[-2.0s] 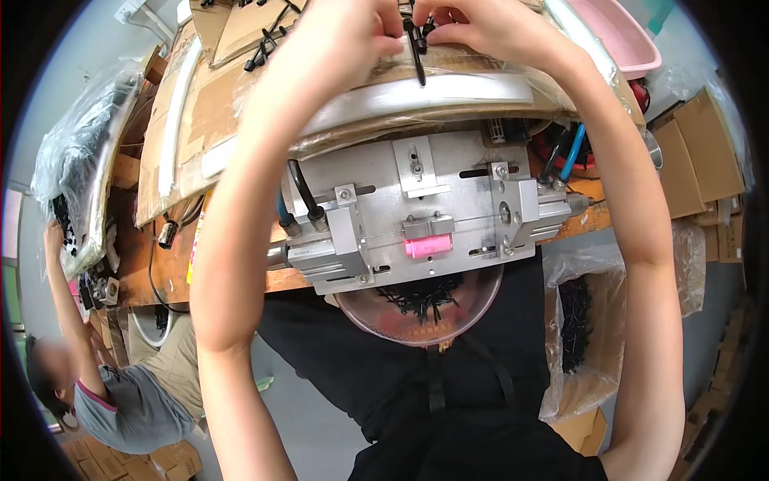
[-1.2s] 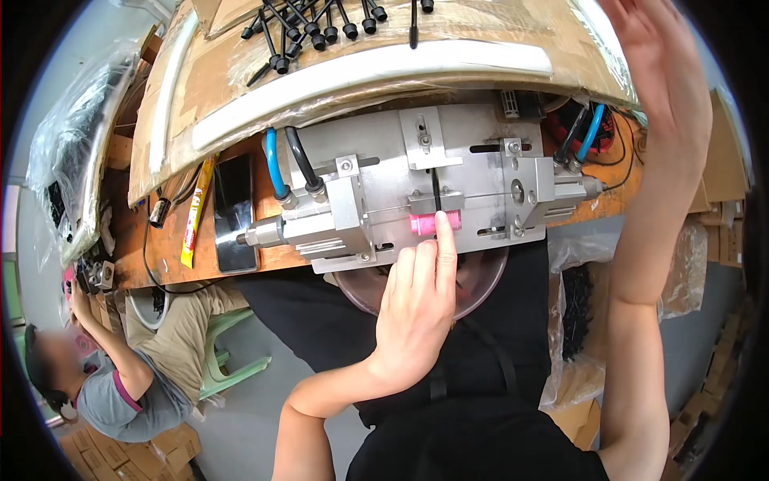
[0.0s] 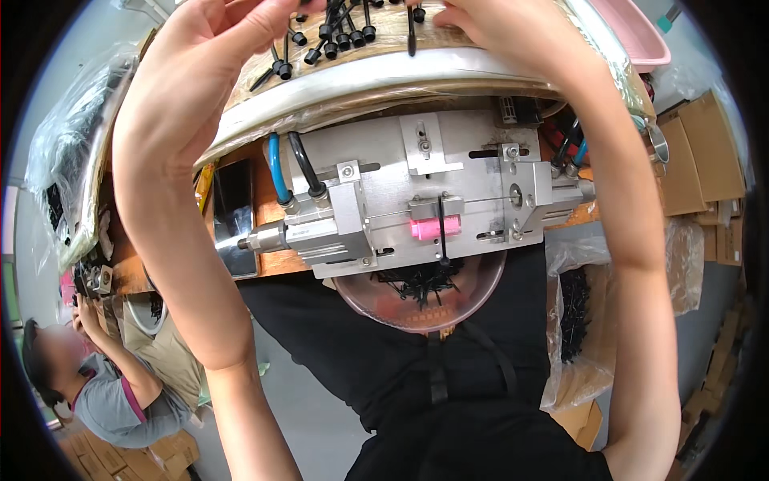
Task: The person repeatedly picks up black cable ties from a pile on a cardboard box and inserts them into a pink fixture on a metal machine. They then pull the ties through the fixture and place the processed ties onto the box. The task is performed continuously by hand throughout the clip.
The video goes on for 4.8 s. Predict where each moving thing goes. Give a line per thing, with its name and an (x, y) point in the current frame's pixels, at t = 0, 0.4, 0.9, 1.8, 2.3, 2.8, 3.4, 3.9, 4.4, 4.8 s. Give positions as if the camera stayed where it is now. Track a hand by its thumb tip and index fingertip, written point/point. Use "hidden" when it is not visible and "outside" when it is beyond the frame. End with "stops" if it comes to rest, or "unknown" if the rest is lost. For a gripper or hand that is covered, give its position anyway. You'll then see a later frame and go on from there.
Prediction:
black cable tie: (303, 4) (374, 143) (435, 209) hidden hidden hidden hidden hidden hidden hidden
black cable tie: (418, 11) (479, 16) (607, 58) (435, 222) hidden hidden hidden hidden hidden hidden
black cable tie: hidden hidden hidden (343, 132) (432, 209) hidden hidden hidden hidden hidden
black cable tie: hidden (361, 30) (361, 30) (361, 30) (568, 45) (436, 227) hidden hidden hidden hidden
black cable tie: hidden hidden hidden hidden (289, 52) (299, 58) (441, 215) (421, 210) hidden hidden
black cable tie: hidden hidden hidden hidden hidden hidden hidden (517, 76) (437, 221) (435, 226)
black cable tie: hidden hidden hidden hidden hidden hidden hidden hidden (333, 34) (332, 50)
left hand: outside (375, 249)/(385, 171) (432, 281)/(440, 221) (350, 228)/(359, 176) (421, 282)/(434, 222) (282, 66)/(290, 50) (437, 284)/(443, 229) (424, 275)/(428, 216) (338, 52)/(339, 25) (331, 66)/(335, 36)
right hand: (448, 18)/(428, 7) outside (599, 142)/(596, 88) (456, 47)/(446, 25) (564, 62)/(550, 42) (442, 281)/(439, 234) outside (513, 157)/(507, 101) (436, 280)/(438, 235) (472, 43)/(477, 18)

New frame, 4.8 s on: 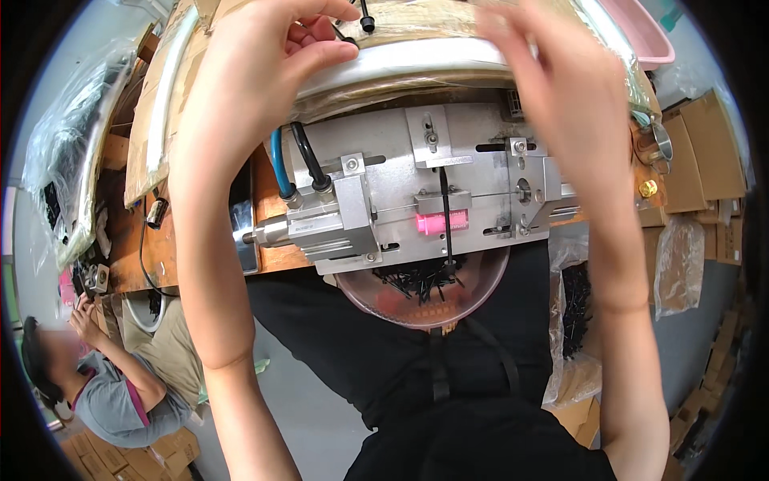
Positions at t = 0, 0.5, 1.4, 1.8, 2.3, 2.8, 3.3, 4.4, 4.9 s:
black cable tie: (344, 36) (384, 102) (435, 204) hidden hidden hidden hidden hidden hidden
black cable tie: hidden hidden (576, 134) (445, 218) hidden hidden hidden hidden hidden
black cable tie: hidden (291, 64) (291, 64) (305, 53) (428, 194) (440, 203) hidden hidden hidden
black cable tie: hidden (361, 18) (361, 18) (361, 18) (324, 52) (565, 87) (447, 215) (447, 216) hidden
black cable tie: hidden hidden hidden hidden hidden hidden (310, 23) (392, 191) (444, 200)
left hand: (343, 52)/(347, 23) outside (430, 283)/(436, 218) (282, 94)/(295, 57) (412, 299)/(428, 231) (430, 279)/(440, 218) (308, 31)/(314, 19) (395, 295)/(401, 219) (438, 274)/(452, 213)
right hand: (489, 35)/(494, 10) outside (549, 227)/(563, 188) (449, 271)/(450, 222) (344, 46)/(351, 35) (532, 215)/(540, 142) (451, 272)/(448, 221) outside unknown

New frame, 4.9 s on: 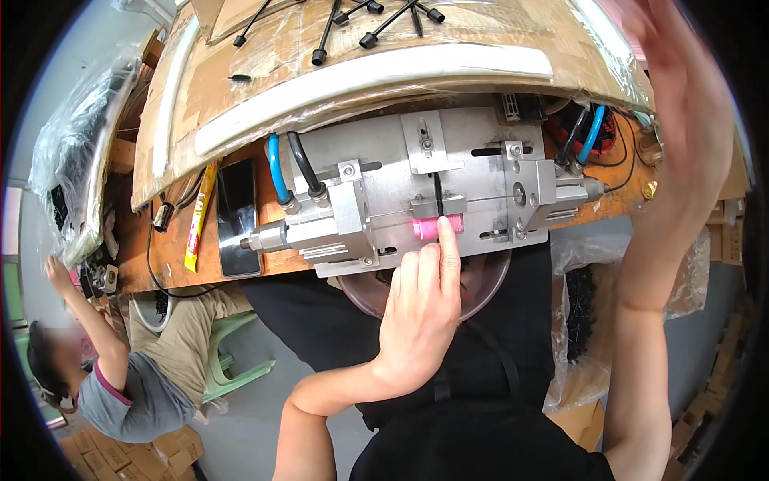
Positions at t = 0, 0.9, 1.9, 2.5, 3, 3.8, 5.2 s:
black cable tie: (389, 22) (376, 19) (436, 208) (441, 234) hidden hidden hidden
black cable tie: hidden hidden hidden (449, 225) (467, 223) hidden hidden
black cable tie: (327, 31) (327, 31) (327, 31) (278, 49) (299, 75) (441, 208) hidden
left hand: (434, 277)/(445, 217) (361, 40)/(358, 36) (436, 277)/(440, 222) (283, 56)/(282, 45) (296, 125)/(300, 101) (436, 283)/(442, 225) (434, 281)/(444, 222)
right hand: (665, 28)/outside (460, 273)/(449, 217) unknown

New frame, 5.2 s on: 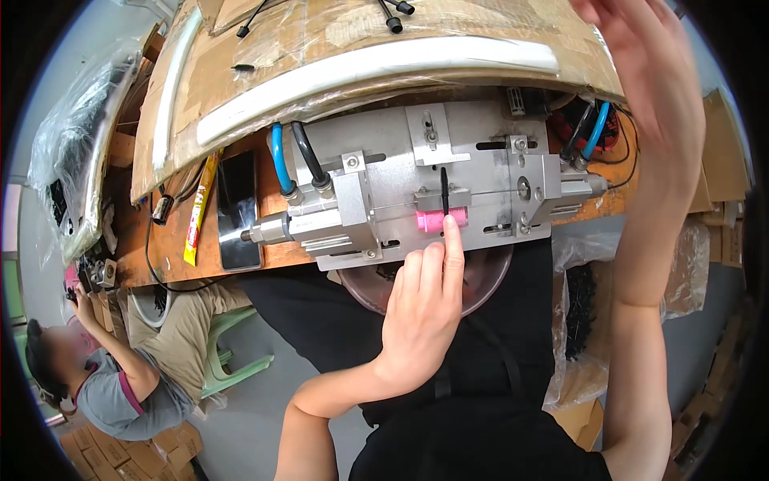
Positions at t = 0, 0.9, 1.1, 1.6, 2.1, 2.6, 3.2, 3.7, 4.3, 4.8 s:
black cable tie: (254, 17) (241, 26) (299, 99) (445, 198) hidden hidden hidden hidden hidden hidden
black cable tie: (398, 5) (398, 5) (410, 46) (431, 143) (441, 212) (444, 222) hidden hidden hidden hidden
black cable tie: hidden hidden hidden hidden hidden (356, 114) (435, 201) hidden hidden hidden
black cable tie: (388, 14) (388, 14) (388, 14) (388, 14) (388, 14) (462, 39) (554, 92) (444, 213) hidden hidden
black cable tie: hidden hidden hidden hidden hidden hidden hidden hidden outside (439, 199)
left hand: (435, 276)/(445, 217) (224, 49)/(234, 18) (346, 210)/(316, 118) (435, 272)/(445, 211) outside (354, 215)/(382, 165) (431, 273)/(440, 210) (344, 7)/outside (323, 22)/(321, 8) (437, 267)/(445, 210)
right hand: outside (448, 278)/(438, 225) (428, 92)/(417, 56) outside (446, 267)/(445, 223) (390, 39)/(396, 12) (527, 208)/(534, 189) (448, 269)/(446, 219) (516, 228)/(534, 173) (568, 230)/(572, 198)

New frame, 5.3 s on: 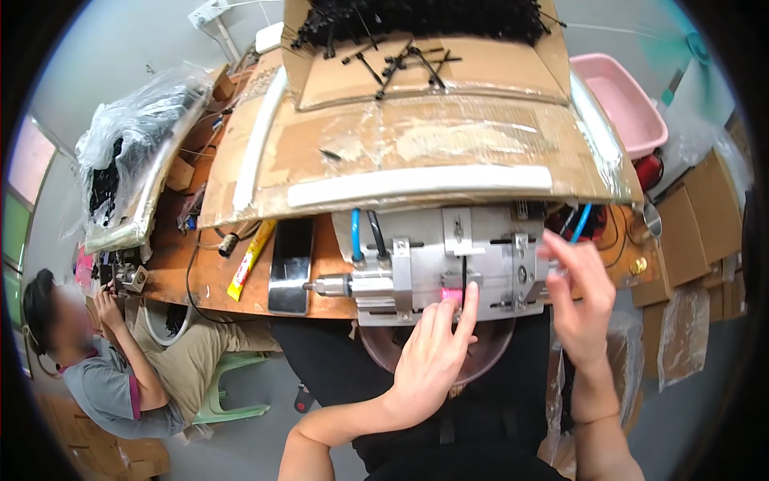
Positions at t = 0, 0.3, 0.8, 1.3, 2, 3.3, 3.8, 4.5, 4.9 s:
black cable tie: hidden hidden hidden hidden (415, 86) (455, 275) hidden hidden hidden
black cable tie: hidden hidden hidden hidden hidden (545, 242) (463, 293) hidden hidden
black cable tie: hidden hidden hidden hidden hidden (392, 155) (395, 153) (462, 281) (461, 305)
left hand: (465, 332)/(476, 284) (344, 207)/(360, 174) (330, 160)/(333, 151) (420, 117)/(418, 105) (394, 116)/(398, 101) (444, 332)/(452, 283) (344, 163)/(355, 150) (462, 336)/(464, 290) (396, 143)/(409, 120)
right hand: (544, 268)/(547, 233) (410, 65)/(407, 44) (397, 83)/(388, 79) (415, 120)/(408, 118) (487, 92)/(502, 92) (519, 307)/(530, 265) (460, 338)/(463, 297) (528, 132)/(529, 128) (499, 145)/(501, 130)

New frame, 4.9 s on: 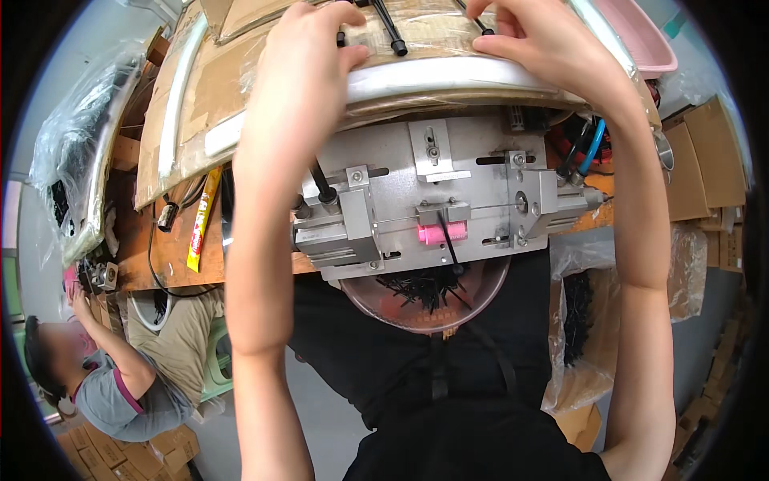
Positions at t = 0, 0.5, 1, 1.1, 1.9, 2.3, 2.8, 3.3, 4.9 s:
black cable tie: (340, 36) (447, 217) (455, 225) (455, 225) hidden hidden hidden hidden hidden
black cable tie: (473, 18) (497, 115) (505, 218) (475, 235) (453, 227) (448, 241) hidden hidden hidden
black cable tie: (389, 28) (389, 28) (389, 28) (389, 28) (343, 37) (342, 36) (446, 213) (456, 222) hidden
black cable tie: hidden hidden hidden hidden hidden hidden (392, 36) (392, 36) (444, 213)
left hand: (344, 46)/(358, 16) (436, 292)/(454, 237) (430, 156)/(441, 100) (417, 84)/(413, 38) (331, 77)/(337, 71) (329, 79)/(337, 71) (437, 284)/(447, 231) (360, 110)/(386, 77) (447, 281)/(442, 226)
right hand: (485, 38)/(486, 22) (614, 13)/(588, 2) (489, 284)/(499, 240) (470, 287)/(476, 242) (450, 277)/(451, 228) (426, 8)/outside outside (487, 286)/(487, 245) (492, 229)/(492, 171)

